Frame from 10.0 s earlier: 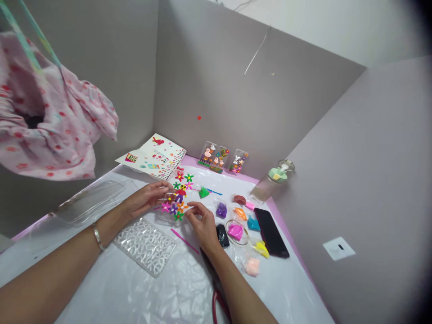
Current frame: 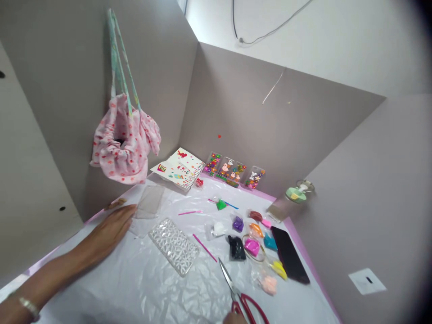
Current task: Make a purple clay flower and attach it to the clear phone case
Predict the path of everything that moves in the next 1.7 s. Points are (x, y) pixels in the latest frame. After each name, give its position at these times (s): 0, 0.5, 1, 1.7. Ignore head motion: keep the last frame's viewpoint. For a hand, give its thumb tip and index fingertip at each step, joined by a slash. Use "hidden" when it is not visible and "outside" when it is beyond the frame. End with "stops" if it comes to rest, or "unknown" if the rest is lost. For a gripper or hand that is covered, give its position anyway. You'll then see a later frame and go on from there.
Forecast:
left hand: (129, 222)/(136, 210) (116, 231)/(118, 220) (122, 233)/(120, 224) (105, 230)/(97, 241)

